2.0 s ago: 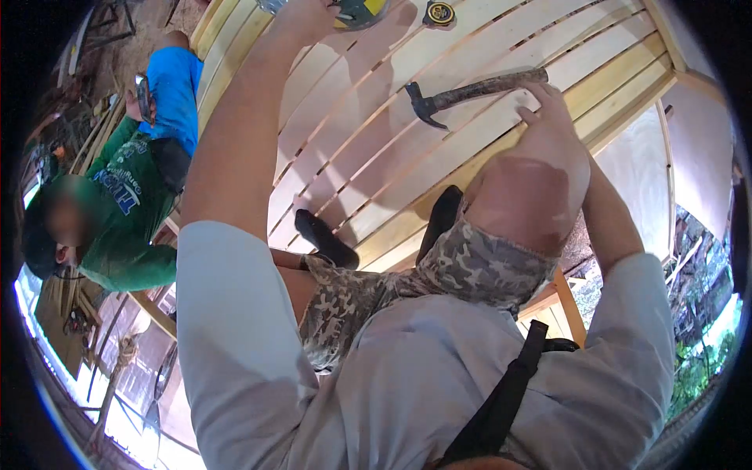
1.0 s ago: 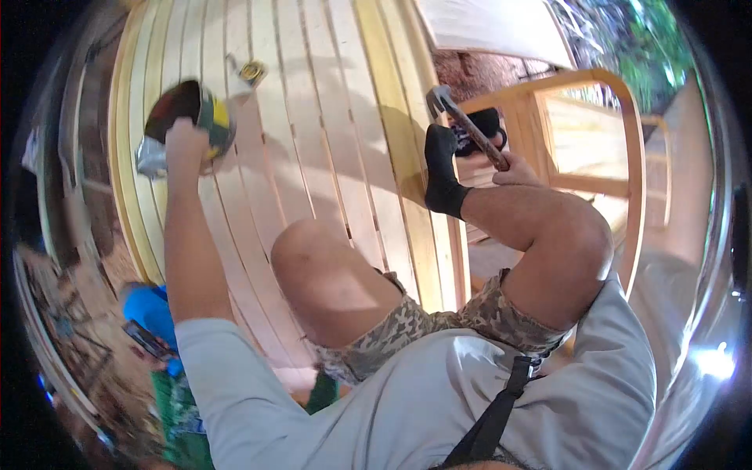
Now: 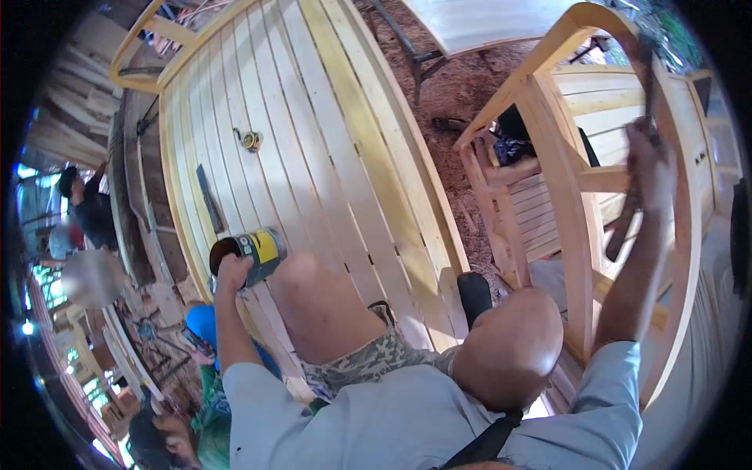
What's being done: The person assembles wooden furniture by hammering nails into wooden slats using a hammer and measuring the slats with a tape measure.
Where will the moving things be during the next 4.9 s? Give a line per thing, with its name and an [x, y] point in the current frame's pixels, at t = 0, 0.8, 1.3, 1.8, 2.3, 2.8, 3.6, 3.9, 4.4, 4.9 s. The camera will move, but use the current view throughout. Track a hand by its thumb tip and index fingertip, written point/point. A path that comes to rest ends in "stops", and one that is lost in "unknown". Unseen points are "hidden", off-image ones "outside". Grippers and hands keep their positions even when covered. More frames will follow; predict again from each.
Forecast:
claw hammer with wooden handle: [640, 141] [677, 163] [667, 160] [616, 161] [465, 305] [441, 273] [434, 225] [433, 224] [442, 227] [427, 236]
yellow and green paint can with foil flap: [247, 256] [260, 263] [263, 269] [256, 256] [261, 256] [262, 262] [256, 248] stops
thin metal nail: hidden hidden hidden hidden hidden hidden [248, 292] [350, 263] [387, 241] [390, 244]
left hand: [250, 261]/[240, 266] [269, 283]/[268, 286] [290, 283]/[289, 292] [261, 256]/[261, 256] [264, 249]/[262, 249] [271, 253]/[268, 251] [250, 278]/[250, 276] [353, 261]/[350, 258] [389, 241]/[388, 237] [394, 244]/[393, 239]
right hand: [628, 128]/[628, 133] [660, 99]/[669, 86] [653, 85]/[666, 80] [603, 152]/[608, 141] [480, 316]/[486, 306] [456, 286]/[462, 277] [446, 248]/[454, 245] [444, 247]/[453, 245] [461, 254]/[466, 250] [444, 269]/[449, 264]

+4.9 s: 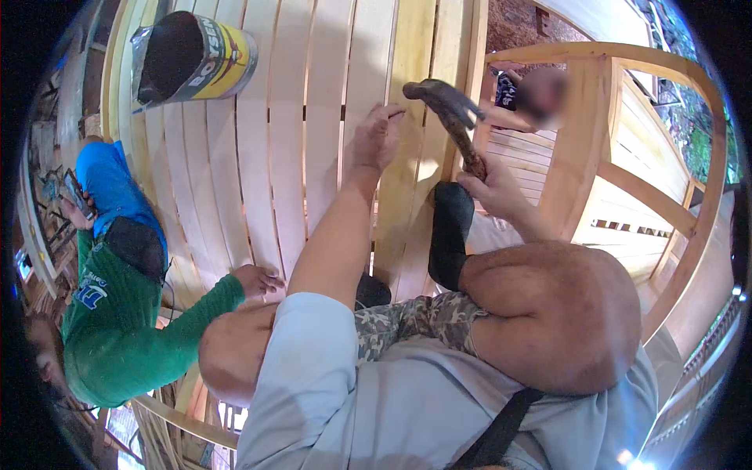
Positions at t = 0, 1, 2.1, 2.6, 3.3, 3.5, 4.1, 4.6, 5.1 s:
claw hammer with wooden handle: [456, 127] [451, 141] [447, 136] [431, 159] [423, 169] [428, 167] [471, 133] [446, 160] [448, 142]
yellow and green paint can with foil flap: [196, 58] [196, 58] [196, 58] [200, 63] [191, 87] [191, 69] [189, 77] stops
thin metal nail: hidden hidden hidden hidden hidden hidden [332, 87] [339, 118] [337, 110]
left hand: [399, 115]/[401, 108] [401, 125]/[404, 117] [353, 91]/[345, 96] [206, 69]/[197, 68] [218, 78]/[209, 76] [187, 55]/[178, 55] [343, 90]/[339, 83] [338, 110]/[337, 106] [344, 112]/[339, 108]
right hand: [459, 177]/[466, 174] [461, 175]/[467, 181] [465, 171]/[467, 172] [449, 194]/[457, 191] [444, 201]/[453, 197] [444, 201]/[451, 196] [467, 183]/[468, 177] [460, 204]/[467, 205] [466, 176]/[470, 178]

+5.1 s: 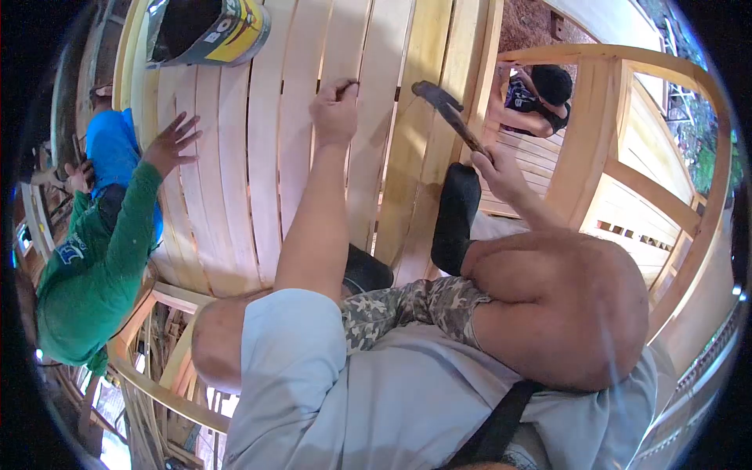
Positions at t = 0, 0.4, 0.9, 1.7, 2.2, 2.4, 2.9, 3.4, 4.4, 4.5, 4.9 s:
claw hammer with wooden handle: [458, 125] [452, 114] [429, 108] [426, 109] [419, 115] [396, 140] [379, 168] [393, 180] [378, 183] [374, 182] [378, 175]
yellow and green paint can with foil flap: [209, 31] [209, 31] [209, 31] [209, 31] [214, 21] [216, 25] [213, 21] [228, 18] [195, 35] stops
thin metal nail: [349, 85] [368, 87] stops
left hand: [356, 85]/[351, 83] [370, 90]/[370, 84] [372, 91]/[372, 85] [366, 92]/[368, 87] [203, 19]/[198, 20] [214, 36]/[207, 40] [205, 25]/[195, 38] [231, 17]/[232, 15] outside outside [317, 47]/[317, 41]
right hand: [475, 158]/[479, 163] [470, 156]/[473, 164] [454, 148]/[463, 156] [450, 146]/[460, 150] [445, 146]/[457, 149] [430, 170]/[442, 165] [415, 183]/[426, 171] [443, 204]/[452, 195] [404, 229]/[422, 217] [405, 222]/[423, 214] [416, 210]/[423, 196]

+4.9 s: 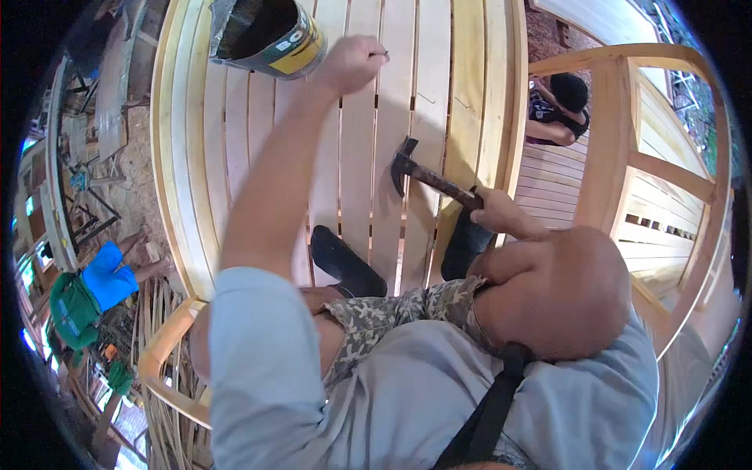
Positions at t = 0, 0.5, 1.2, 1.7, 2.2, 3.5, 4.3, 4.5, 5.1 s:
claw hammer with wooden handle: [437, 182] [465, 135] [424, 119] [418, 117] [425, 194] [430, 194] [434, 147] [451, 110] [413, 116]
yellow and green paint can with foil flap: [270, 36] [270, 36] [270, 36] [270, 36] [270, 34] [265, 53] [272, 43] stops
thin metal nail: [380, 54] [387, 98] [384, 104] [386, 101] [388, 98] [388, 98] [388, 98] [388, 98] hidden
left hand: [386, 61]/[383, 57] [389, 101]/[389, 95] [386, 106]/[389, 101] [365, 90]/[365, 86] [281, 40]/[275, 42] [277, 49]/[272, 44] [351, 97]/[346, 94] [350, 98]/[346, 95] [357, 101]/[357, 95]
right hand: [475, 212]/[479, 200] [480, 191]/[478, 184] [450, 153]/[461, 159] [450, 152]/[463, 159] [455, 212]/[463, 198] [457, 213]/[462, 197] [462, 192]/[468, 180] [466, 155]/[472, 157] [440, 147]/[446, 160]

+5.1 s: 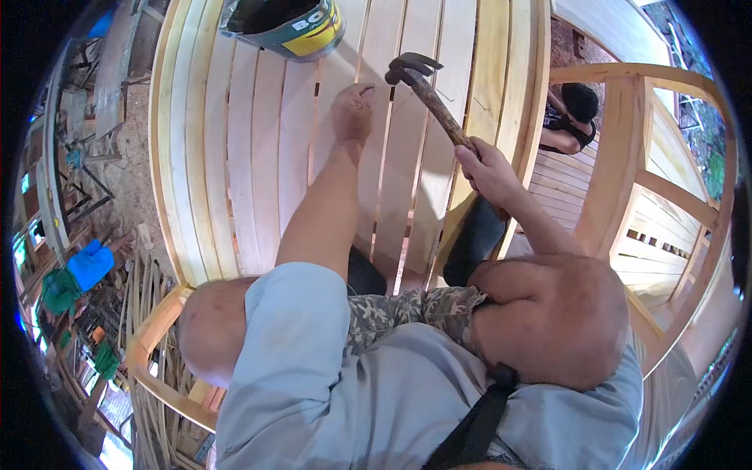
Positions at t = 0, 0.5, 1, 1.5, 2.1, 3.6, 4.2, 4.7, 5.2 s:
claw hammer with wooden handle: [441, 114] [411, 110] [407, 95] [394, 97] outside outside stops
yellow and green paint can with foil flap: [286, 26] [286, 26] [286, 26] [286, 26] [281, 3] outside outside stops
left hand: [371, 91]/[371, 85] [369, 95]/[368, 90] [359, 92]/[361, 85] [287, 92]/[279, 99] [296, 25]/[303, 28] outside [153, 114]/[170, 129] [546, 138]/[545, 140] [524, 114]/[529, 120]
right hand: [458, 148]/[461, 161] [440, 143]/[448, 147] [442, 141]/[451, 142] [443, 127]/[454, 124] outside outside outside outside outside

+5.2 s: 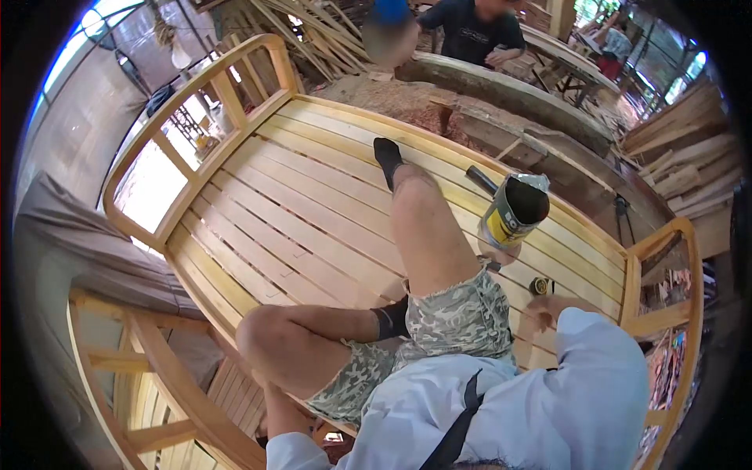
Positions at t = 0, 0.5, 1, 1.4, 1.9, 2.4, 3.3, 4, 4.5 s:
yellow and green paint can with foil flap: [515, 210] [515, 210] [515, 210] [515, 210] [515, 210] [514, 199] [257, 206] [251, 217] [257, 234]
yellow and black tape measure: [541, 287] [538, 295] [529, 300] [377, 184] [251, 276] [239, 271] [228, 278] stops
left hand: [269, 361]/[268, 367] [236, 360]/[240, 366] [331, 253]/[327, 246] [324, 183]/[342, 177] [242, 264]/[246, 266] [243, 275]/[236, 279] [346, 437]/[360, 435] [222, 276]/[223, 275] [268, 221]/[264, 219]
right hand: [519, 289]/[525, 284] [527, 290]/[532, 296] [512, 305]/[519, 306] [383, 211]/[379, 166] [546, 198]/[561, 204] [540, 203]/[539, 206] [265, 183]/[275, 186] [501, 228]/[515, 232] [482, 316]/[490, 317]

